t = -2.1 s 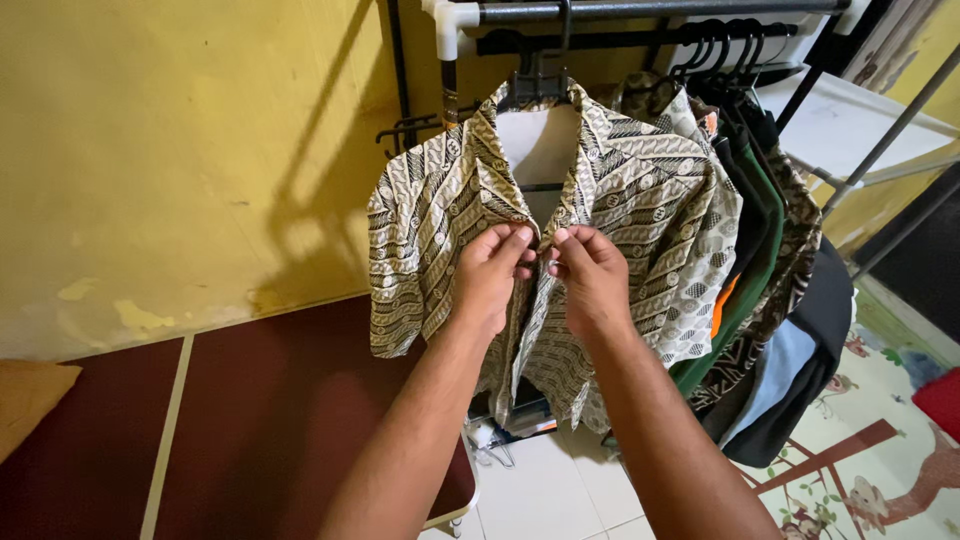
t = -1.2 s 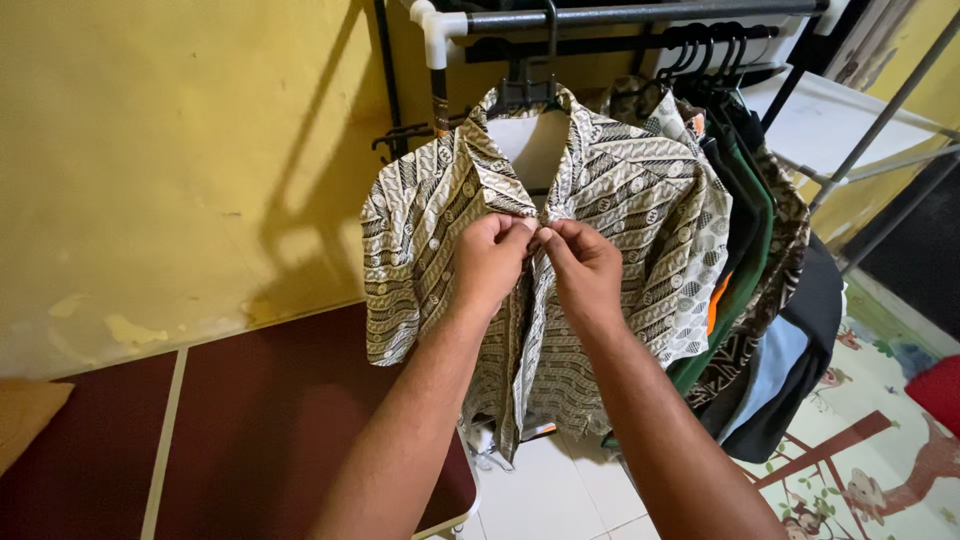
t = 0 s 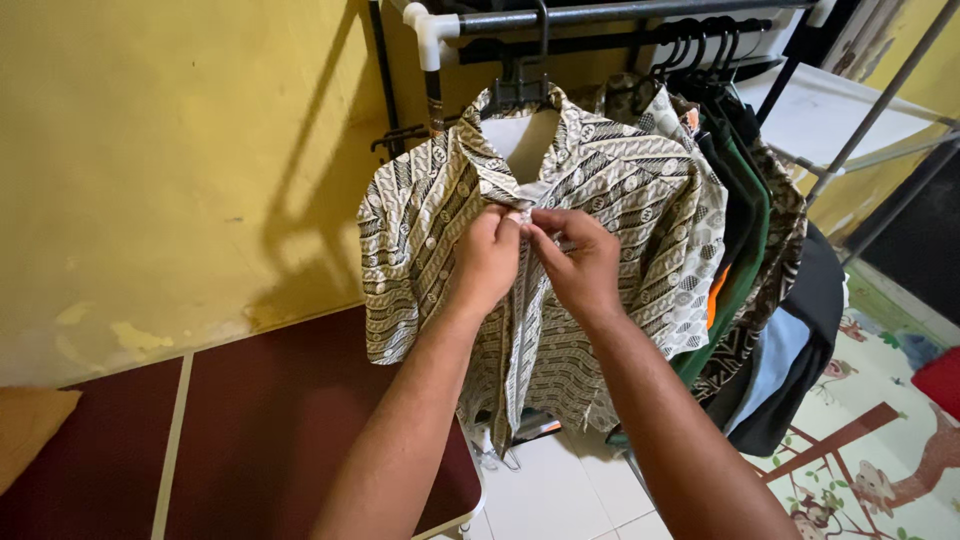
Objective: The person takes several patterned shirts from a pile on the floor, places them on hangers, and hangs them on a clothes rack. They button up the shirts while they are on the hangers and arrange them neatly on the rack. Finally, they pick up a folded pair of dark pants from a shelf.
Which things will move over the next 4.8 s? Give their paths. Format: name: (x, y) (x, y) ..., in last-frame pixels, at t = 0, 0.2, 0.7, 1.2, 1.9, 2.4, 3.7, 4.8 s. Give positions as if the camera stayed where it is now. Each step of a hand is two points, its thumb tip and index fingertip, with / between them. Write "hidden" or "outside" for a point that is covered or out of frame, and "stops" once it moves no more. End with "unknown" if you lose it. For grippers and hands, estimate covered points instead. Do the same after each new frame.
brown and cream patterned shirt on a hanger: (525, 255) (525, 258) (526, 258) (523, 256) (524, 255) (536, 264) (637, 431) (616, 282)
left hand: (514, 216)/(519, 223) (511, 216)/(516, 232) (516, 218)/(522, 229) (517, 231)/(514, 230) (471, 217)/(462, 205) (413, 172)/(390, 159) (554, 287)/(543, 270) (592, 272)/(566, 240)
right hand: (531, 229)/(534, 219) (529, 229)/(529, 220) (527, 228)/(532, 217) (569, 193)/(548, 215) (587, 199)/(588, 195) (635, 140)/(647, 134) (763, 383)/(762, 375) (667, 225)/(679, 225)

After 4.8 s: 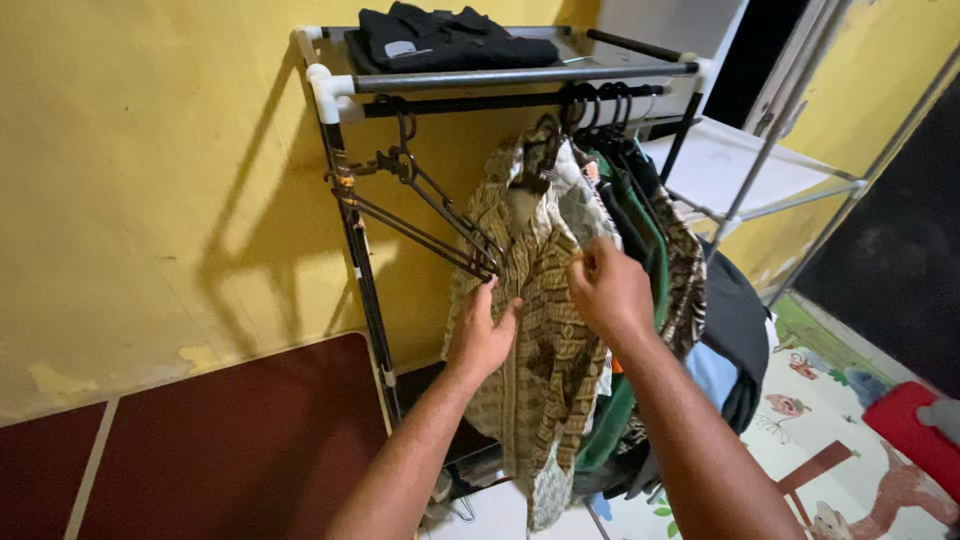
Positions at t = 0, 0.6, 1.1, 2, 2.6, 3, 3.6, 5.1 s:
brown and cream patterned shirt on a hanger: (537, 315) (498, 271) (507, 285) (506, 283) (519, 292) stops
left hand: (514, 305)/(492, 274) (507, 317)/(487, 282) (502, 319)/(483, 287) (535, 384)/(525, 359) (550, 413)/(542, 394) (560, 454)/(554, 446) (532, 477)/(522, 470) (721, 405)/(691, 373)
right hand: (575, 260)/(588, 260) (533, 227)/(547, 224) (538, 236)/(552, 236) (538, 356)/(548, 344) (556, 402)/(566, 406) (570, 435)/(576, 436) (547, 488)/(551, 477) (748, 432)/(746, 423)

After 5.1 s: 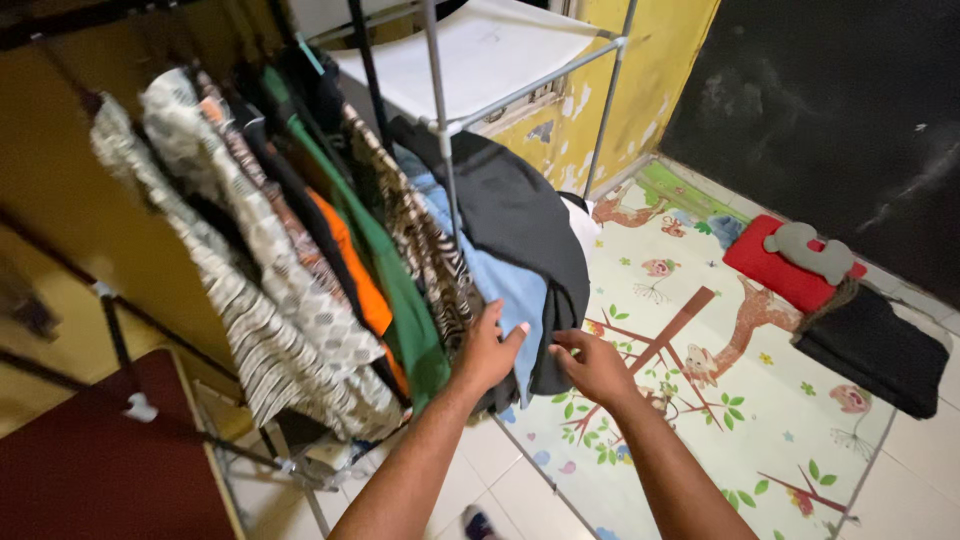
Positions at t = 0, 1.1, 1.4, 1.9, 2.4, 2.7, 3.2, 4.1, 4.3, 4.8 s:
dark gray pants: (525, 233) (532, 219) (534, 230) (546, 205) (551, 234) (547, 244) (569, 266) (532, 462) outside outside
left hand: (525, 327)/(499, 299) (506, 208)/(459, 206) (497, 198)/(457, 203) (578, 187)/(564, 183) (516, 209)/(507, 241) (510, 247)/(486, 252) (519, 282)/(518, 273) (514, 447)/(445, 431) (429, 532)/(406, 502) outside
right hand: (552, 349)/(556, 336) (513, 188)/(519, 168) (517, 193)/(526, 168) (521, 156)/(518, 171) (529, 197)/(516, 171) (555, 203)/(545, 200) (586, 241)/(564, 243) (490, 443)/(469, 418) outside/(409, 526) outside

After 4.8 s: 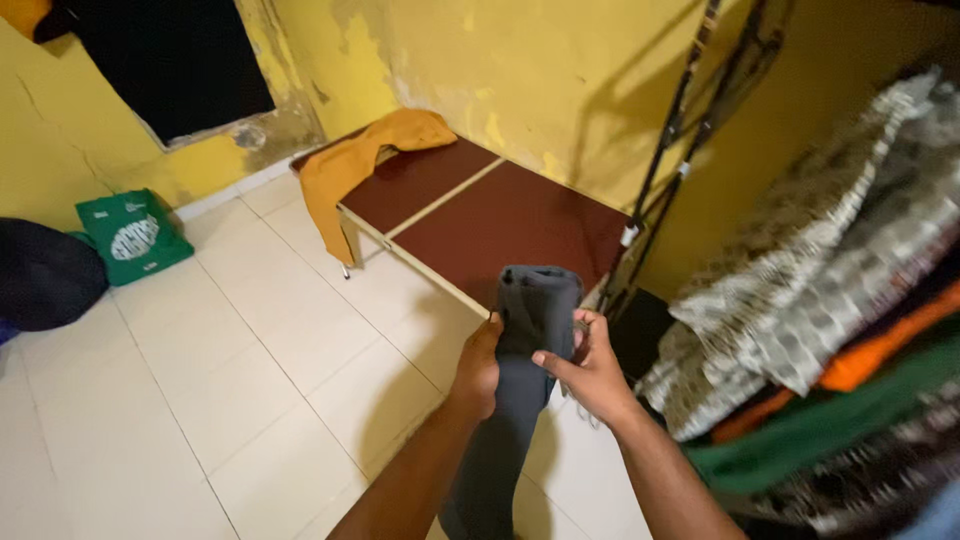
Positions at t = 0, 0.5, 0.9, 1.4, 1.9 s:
dark gray pants: (518, 382) (471, 286) (416, 245) (400, 141) (399, 115)
left hand: (494, 320)/(521, 319) (417, 243)/(439, 241) (394, 207)/(398, 208) (378, 200)/(364, 179) (357, 156)/(353, 153)
right hand: (544, 357)/(562, 319) (499, 245)/(499, 233) (418, 208)/(414, 211) (431, 100)/(431, 103) (444, 74)/(447, 81)

